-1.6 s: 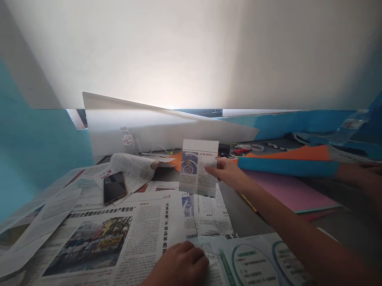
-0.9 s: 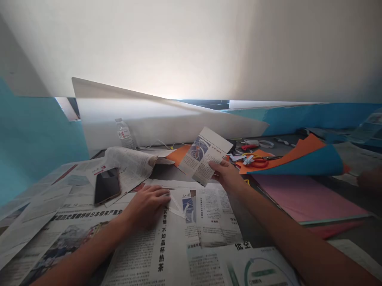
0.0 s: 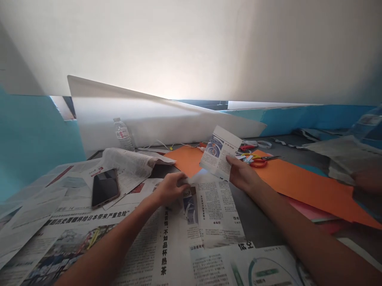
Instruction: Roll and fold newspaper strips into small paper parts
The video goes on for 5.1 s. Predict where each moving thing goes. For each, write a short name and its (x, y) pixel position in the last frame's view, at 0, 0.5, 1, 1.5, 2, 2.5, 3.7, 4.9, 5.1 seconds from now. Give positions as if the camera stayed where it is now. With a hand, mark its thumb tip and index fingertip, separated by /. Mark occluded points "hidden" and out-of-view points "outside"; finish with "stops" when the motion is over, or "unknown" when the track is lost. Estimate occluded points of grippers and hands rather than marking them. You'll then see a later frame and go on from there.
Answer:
small newspaper clipping: (220, 153) (194, 158) (190, 168) (184, 186) (176, 206) (175, 212) (177, 213) (180, 216) (181, 217)
clear plastic triangle ruler: (191, 183) (170, 207) stops
left hand: (190, 186)/(188, 187) (176, 155)/(191, 163) (194, 173)/(196, 170) (199, 172)/(198, 172) (190, 204)/(196, 197) (194, 202)/(197, 206) (194, 205)/(196, 211) (196, 212)/(198, 219) (198, 210)/(199, 219)
right hand: (226, 156)/(221, 154) (199, 155)/(197, 151) (193, 174)/(196, 175) (187, 197)/(188, 194) (195, 173)/(196, 175) (194, 177)/(198, 182) (196, 177)/(199, 182) (190, 184)/(194, 190) (190, 185)/(195, 191)

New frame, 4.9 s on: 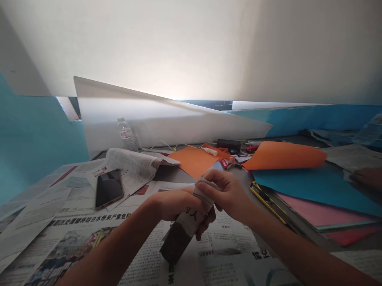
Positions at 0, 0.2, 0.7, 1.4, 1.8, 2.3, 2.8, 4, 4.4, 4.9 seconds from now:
small newspaper clipping: (189, 218) (189, 219) (192, 227) (191, 223) (191, 221) (191, 224) (201, 203) (214, 218) (214, 213) (217, 220)
left hand: (205, 213)/(208, 222) (207, 212)/(209, 221) (216, 215)/(216, 226) (216, 202)/(215, 211) (214, 202)/(215, 210) (214, 208)/(215, 222) (210, 181)/(209, 181) (210, 181)/(212, 178) (211, 182)/(211, 179) (211, 182)/(209, 178)
right hand: (198, 183)/(202, 190) (198, 185)/(203, 192) (199, 187)/(205, 195) (211, 178)/(210, 187) (210, 179)/(216, 190) (206, 184)/(212, 192) (209, 173)/(214, 183) (212, 177)/(211, 184) stops

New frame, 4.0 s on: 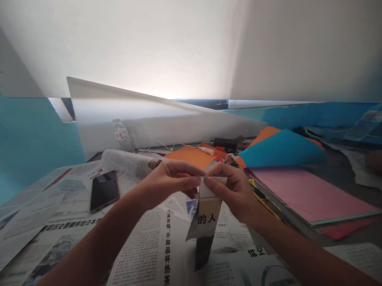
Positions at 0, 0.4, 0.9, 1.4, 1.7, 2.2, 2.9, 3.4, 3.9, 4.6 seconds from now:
small newspaper clipping: (207, 218) (206, 213) (210, 220) (212, 222) (213, 223) (212, 217) (207, 215) (195, 208) (200, 203) (207, 204)
left hand: (203, 182)/(206, 178) (204, 183)/(204, 179) (204, 182)/(202, 178) (204, 184)/(202, 180) (204, 184)/(204, 181) (204, 186)/(205, 182) (204, 182)/(201, 175) (189, 170)/(189, 164) (196, 169)/(191, 164) (201, 178)/(197, 173)
right hand: (205, 177)/(205, 184) (204, 179)/(206, 186) (204, 178)/(206, 185) (202, 180)/(205, 185) (203, 179)/(206, 186) (203, 180)/(206, 187) (202, 177)/(206, 184) (209, 168)/(211, 175) (200, 176)/(194, 177) (206, 168)/(200, 169)

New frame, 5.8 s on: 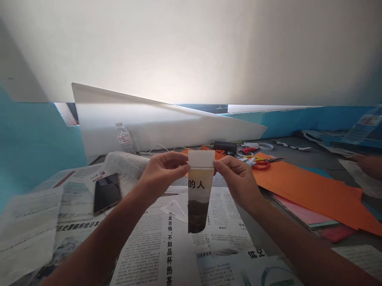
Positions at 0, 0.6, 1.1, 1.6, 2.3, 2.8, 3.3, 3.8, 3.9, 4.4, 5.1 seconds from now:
small newspaper clipping: (200, 191) (205, 188) (206, 189) (206, 189) (204, 187) (200, 180) (205, 179) (206, 177) (206, 177) (196, 168) (204, 170)
left hand: (194, 167)/(191, 163) (196, 170)/(194, 162) (198, 175)/(197, 167) (197, 174)/(198, 168) (196, 170)/(194, 164) (192, 164)/(191, 161) (195, 169)/(195, 166) (196, 171)/(196, 169) (197, 172)/(195, 169) (190, 164)/(188, 161) (195, 171)/(196, 168)
right hand: (213, 164)/(211, 170) (208, 171)/(202, 169) (206, 172)/(204, 176) (206, 172)/(202, 172) (208, 170)/(208, 178) (210, 170)/(200, 167) (206, 172)/(198, 168) (206, 171)/(199, 169) (206, 171)/(199, 170) (211, 164)/(211, 170) (205, 171)/(200, 172)

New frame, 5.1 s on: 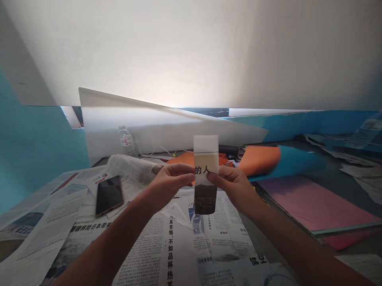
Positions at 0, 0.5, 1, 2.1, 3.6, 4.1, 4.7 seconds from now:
small newspaper clipping: (206, 174) (206, 172) (196, 165) (207, 162) (208, 159) (208, 154) (198, 146)
left hand: (197, 175)/(198, 172) (198, 176)/(197, 172) (192, 169)/(189, 166) (199, 179)/(199, 176) (201, 175)/(201, 174) (203, 176)/(200, 175) (198, 170)/(196, 173)
right hand: (207, 175)/(202, 176) (207, 174)/(203, 179) (213, 168)/(212, 172) (208, 174)/(201, 172) (207, 176)/(199, 171) (207, 176)/(203, 177) (205, 176)/(208, 192)

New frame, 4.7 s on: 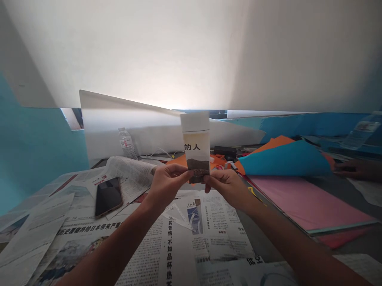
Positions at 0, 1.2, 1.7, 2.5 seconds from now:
small newspaper clipping: (196, 148) (189, 167) stops
right hand: (202, 177)/(206, 193) (212, 168)/(215, 187) (214, 165)/(217, 187) (213, 165)/(212, 173)

